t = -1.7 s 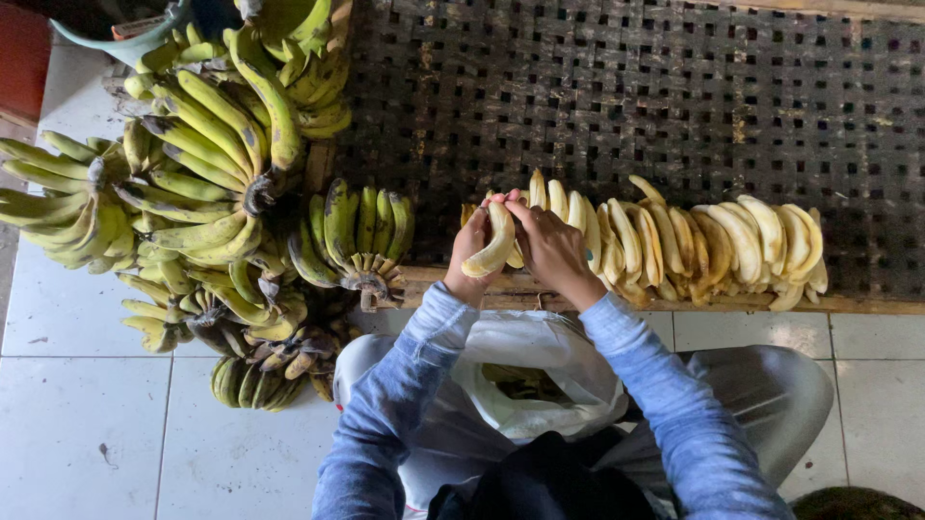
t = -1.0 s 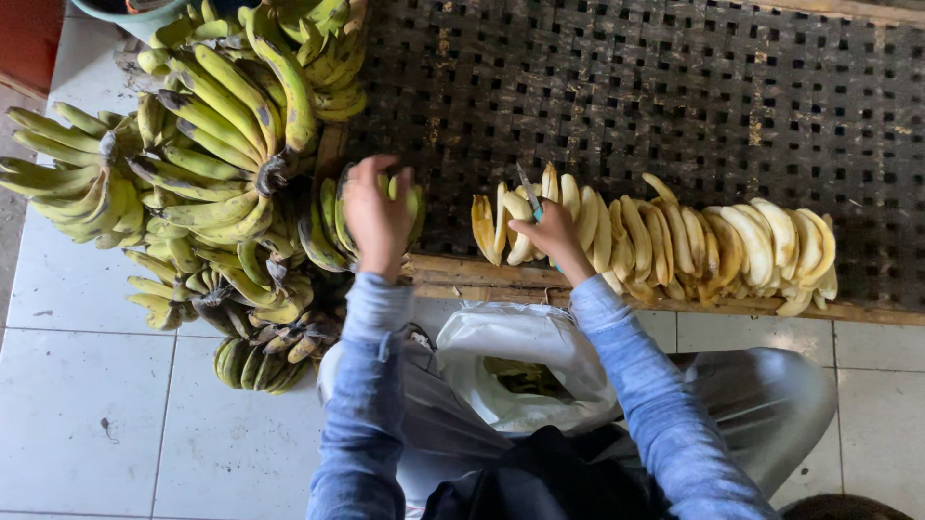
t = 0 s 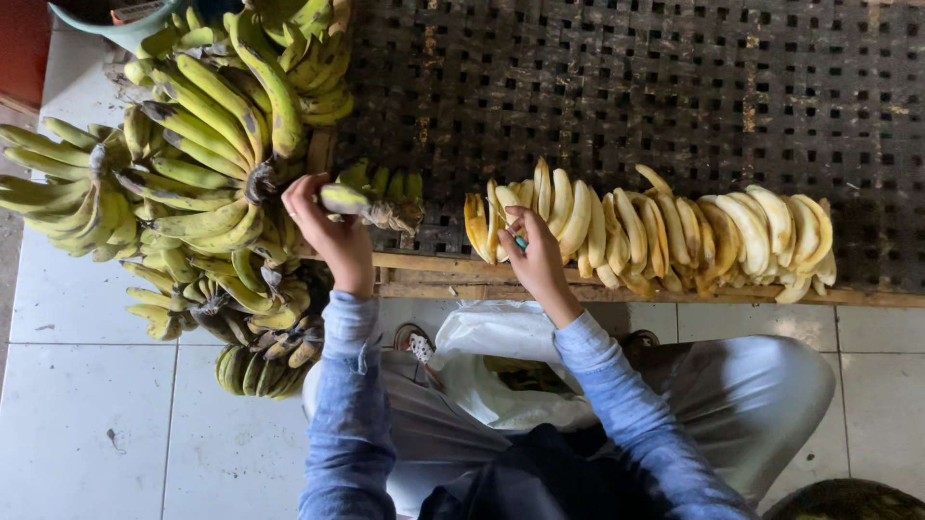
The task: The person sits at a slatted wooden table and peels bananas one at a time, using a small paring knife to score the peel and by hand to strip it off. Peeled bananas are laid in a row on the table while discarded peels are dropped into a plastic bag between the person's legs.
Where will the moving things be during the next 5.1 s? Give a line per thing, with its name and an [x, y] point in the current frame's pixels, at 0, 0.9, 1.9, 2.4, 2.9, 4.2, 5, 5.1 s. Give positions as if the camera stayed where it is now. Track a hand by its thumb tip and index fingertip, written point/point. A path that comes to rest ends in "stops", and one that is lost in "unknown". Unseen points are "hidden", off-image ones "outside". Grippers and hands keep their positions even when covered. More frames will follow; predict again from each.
paring knife with teal handle: [517, 240] [455, 273] [529, 224] [605, 239] [583, 373] [528, 214] [559, 204] [558, 206]
small bunch of green bananas: [376, 199] [378, 231] stops
single banana: [344, 198] [363, 180] [510, 236] [519, 243] [466, 190] [488, 187] [499, 189] [500, 190]
left hand: [347, 202]/[324, 173] [369, 165]/[350, 153] [525, 263]/[516, 217] [517, 248]/[528, 221] [442, 183]/[463, 166] [462, 180]/[486, 160] [502, 187]/[498, 159] [495, 192]/[498, 155]
right hand: [501, 234]/[511, 211] [440, 283]/[458, 271] [535, 234]/[542, 216] [608, 217]/[596, 247] [574, 353]/[571, 364] [509, 201]/[517, 197] [537, 193]/[541, 209] [539, 193]/[539, 203]

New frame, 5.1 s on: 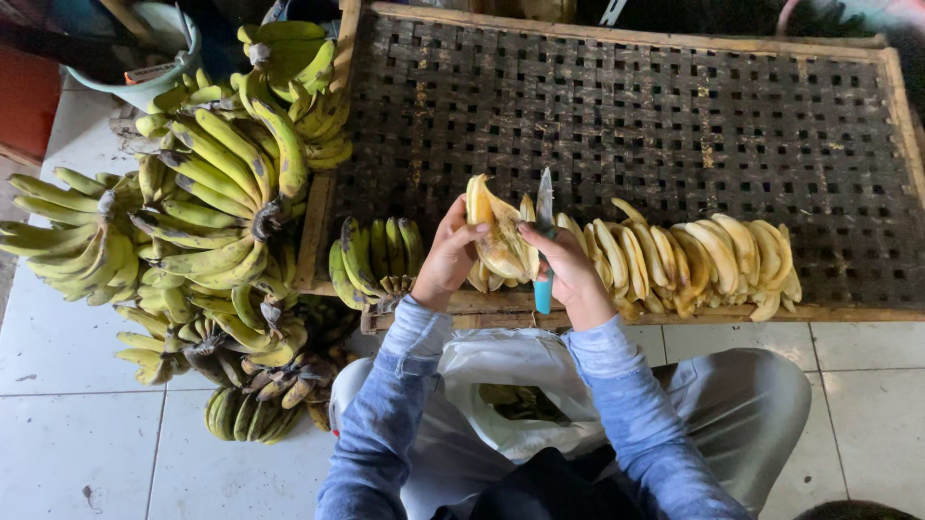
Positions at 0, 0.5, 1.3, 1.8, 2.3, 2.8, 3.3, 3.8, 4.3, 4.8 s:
paring knife with teal handle: [543, 238] [540, 236] [510, 270] [486, 296] hidden hidden hidden [602, 247] [509, 256] [504, 263]
single banana: [488, 225] [476, 230] [440, 244] [446, 243] [456, 249] [476, 259] [483, 260] [504, 254] hidden hidden
single banana: hidden hidden hidden hidden hidden hidden hidden hidden [406, 247] [451, 239]
banana peel: hidden [498, 215] [519, 402] hidden hidden hidden hidden hidden hidden hidden
left hand: [484, 226]/[486, 193] [480, 224]/[476, 200] [408, 214]/[422, 205] [401, 213]/[417, 198] [415, 215]/[429, 206] [448, 222]/[462, 218] [469, 230]/[489, 218] [479, 210]/[464, 188] [413, 246]/[401, 219] [461, 243]/[454, 207]
right hand: [525, 227]/[526, 236] [521, 220]/[515, 227] [523, 398]/[534, 384] [496, 308]/[487, 272] [489, 294]/[483, 261] [494, 273]/[483, 239] [496, 252]/[483, 219] [557, 212]/[556, 171] [516, 266]/[522, 237] [509, 273]/[516, 241]

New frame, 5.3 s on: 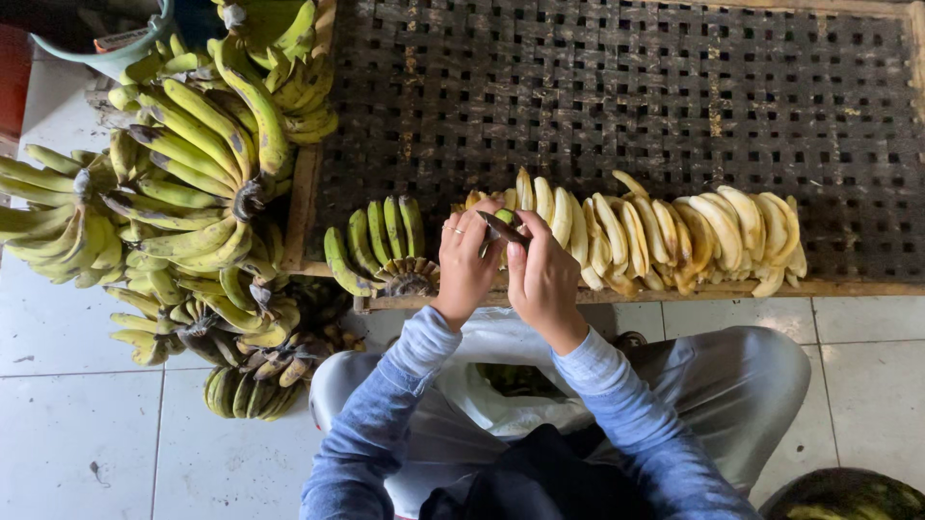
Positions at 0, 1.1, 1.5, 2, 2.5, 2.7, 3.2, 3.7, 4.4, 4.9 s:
paring knife with teal handle: [507, 231] [552, 377] [554, 264] [546, 236] [557, 235] [550, 247] [553, 348] [489, 285] hidden hidden
single banana: [499, 224] [421, 198] [495, 232] [495, 230] [491, 226] [485, 232] [448, 215] [452, 235] [471, 236] [493, 238]
banana peel: hidden hidden hidden hidden [527, 208] [528, 210] [535, 373] hidden hidden hidden
left hand: [501, 234]/[497, 205] [403, 192]/[402, 167] [482, 214]/[494, 199] [463, 208]/[494, 196] [491, 209]/[493, 186] [481, 203]/[490, 179] [411, 184]/[419, 162] [411, 199]/[428, 185] [441, 199]/[456, 191] [475, 202]/[494, 194]
right hand: [513, 242]/[523, 211] [556, 374]/[563, 378] [530, 279]/[546, 261] [524, 233]/[519, 245] [553, 214]/[542, 213] [557, 208]/[532, 210] [545, 367]/[548, 365] [501, 297]/[492, 261] [500, 273]/[493, 240] [503, 234]/[500, 206]

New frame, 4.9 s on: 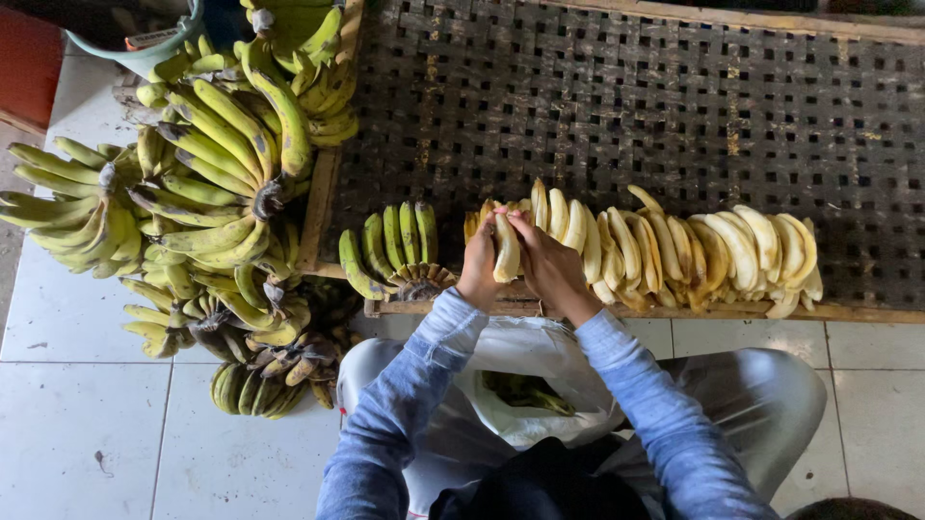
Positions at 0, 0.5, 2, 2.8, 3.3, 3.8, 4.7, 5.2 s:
paring knife with teal handle: hidden [617, 239] [534, 239] [607, 257] [576, 252] [544, 247] [566, 260] [619, 277]
single banana: [507, 247] [527, 250] stops
single banana: hidden hidden [508, 234] [527, 256] [461, 205] [498, 218] [511, 227] [519, 235]
banana peel: hidden hidden hidden hidden hidden hidden [539, 230] [589, 260]
left hand: [487, 210]/[507, 203] [491, 197]/[468, 169] [512, 253]/[496, 214] [526, 266]/[538, 231] [445, 199]/[464, 185] [496, 220]/[507, 202] [517, 223]/[509, 180] [510, 217]/[523, 190]
right hand: [515, 244]/[513, 216] [560, 204]/[564, 169] [539, 246]/[551, 215] [607, 233]/[604, 266] [557, 396]/[577, 408] [519, 243]/[530, 237] [567, 227]/[556, 240] [621, 252]/[598, 247]

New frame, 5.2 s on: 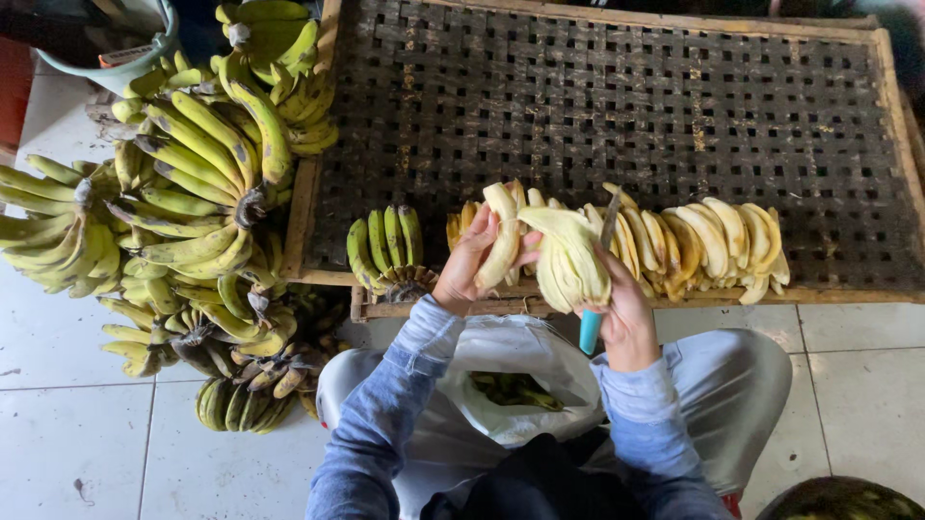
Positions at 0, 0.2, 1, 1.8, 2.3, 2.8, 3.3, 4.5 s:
paring knife with teal handle: [600, 272] [617, 312] [486, 281] hidden hidden [536, 206] [533, 213] [499, 238]
small bunch of green bananas: [387, 253] [387, 253] [387, 253] [387, 253] [387, 253] [394, 256] [395, 250] [378, 230]
single banana: [502, 235] [486, 222] [456, 232] [483, 251] [490, 243] [524, 226] stops
single banana: hidden hidden hidden [361, 256] [361, 256] [368, 240] [371, 225] [483, 233]
banana peel: [569, 257] [575, 338] hidden hidden hidden hidden hidden hidden
left hand: [492, 218]/[503, 193] [488, 204]/[475, 180] [418, 203]/[433, 191] [461, 214]/[482, 213] [479, 210]/[498, 199] [393, 216]/[362, 210] [384, 245]/[356, 225] [479, 257]/[477, 230]
right hand: [600, 248]/[577, 244] [598, 320]/[585, 329] [495, 294]/[488, 260] [499, 262]/[497, 228] [517, 220]/[521, 199] [505, 222]/[524, 209] [519, 218]/[535, 196] [506, 244]/[511, 215]

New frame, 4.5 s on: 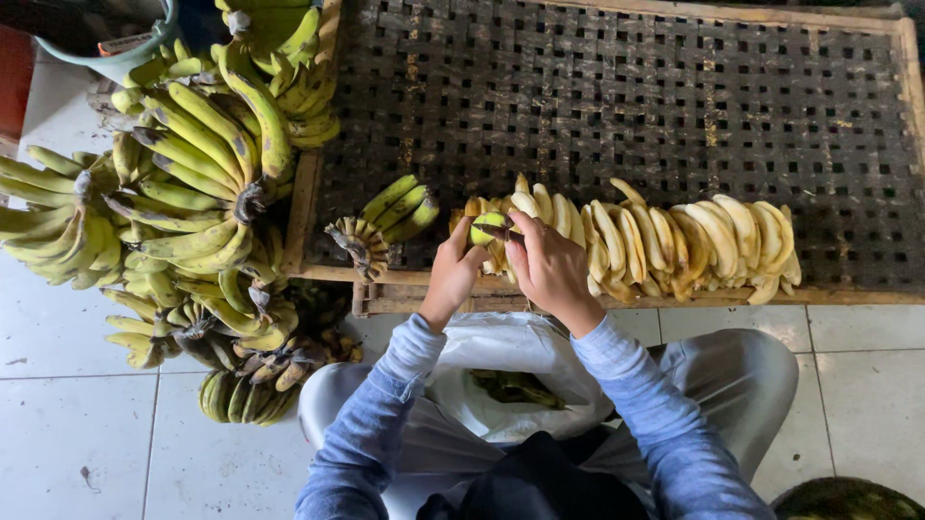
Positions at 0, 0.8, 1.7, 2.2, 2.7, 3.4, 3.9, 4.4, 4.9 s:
paring knife with teal handle: [503, 234] [592, 326] [533, 251] [549, 240] [595, 240] [568, 286] [525, 326] [485, 288] hidden
single banana: [487, 228] [424, 198] [493, 224] [495, 222] [465, 215] [474, 224] [464, 241] [457, 237] [470, 242]
banana peel: hidden hidden hidden [519, 228] [541, 229] [529, 286] [508, 387] stops
left hand: [482, 253]/[481, 224] [413, 197]/[413, 162] [481, 214]/[496, 201] [504, 220]/[493, 196] [465, 206]/[468, 192] [467, 202]/[470, 185] [430, 205]/[448, 184] [421, 204]/[433, 193] [438, 207]/[453, 199]
right hand: [509, 241]/[515, 211] [582, 303]/[575, 325] [513, 237]/[519, 234] [539, 221]/[530, 230] [578, 224]/[571, 243] [549, 295]/[556, 296] [522, 344]/[521, 318] [499, 302]/[491, 267] [495, 280]/[490, 247]

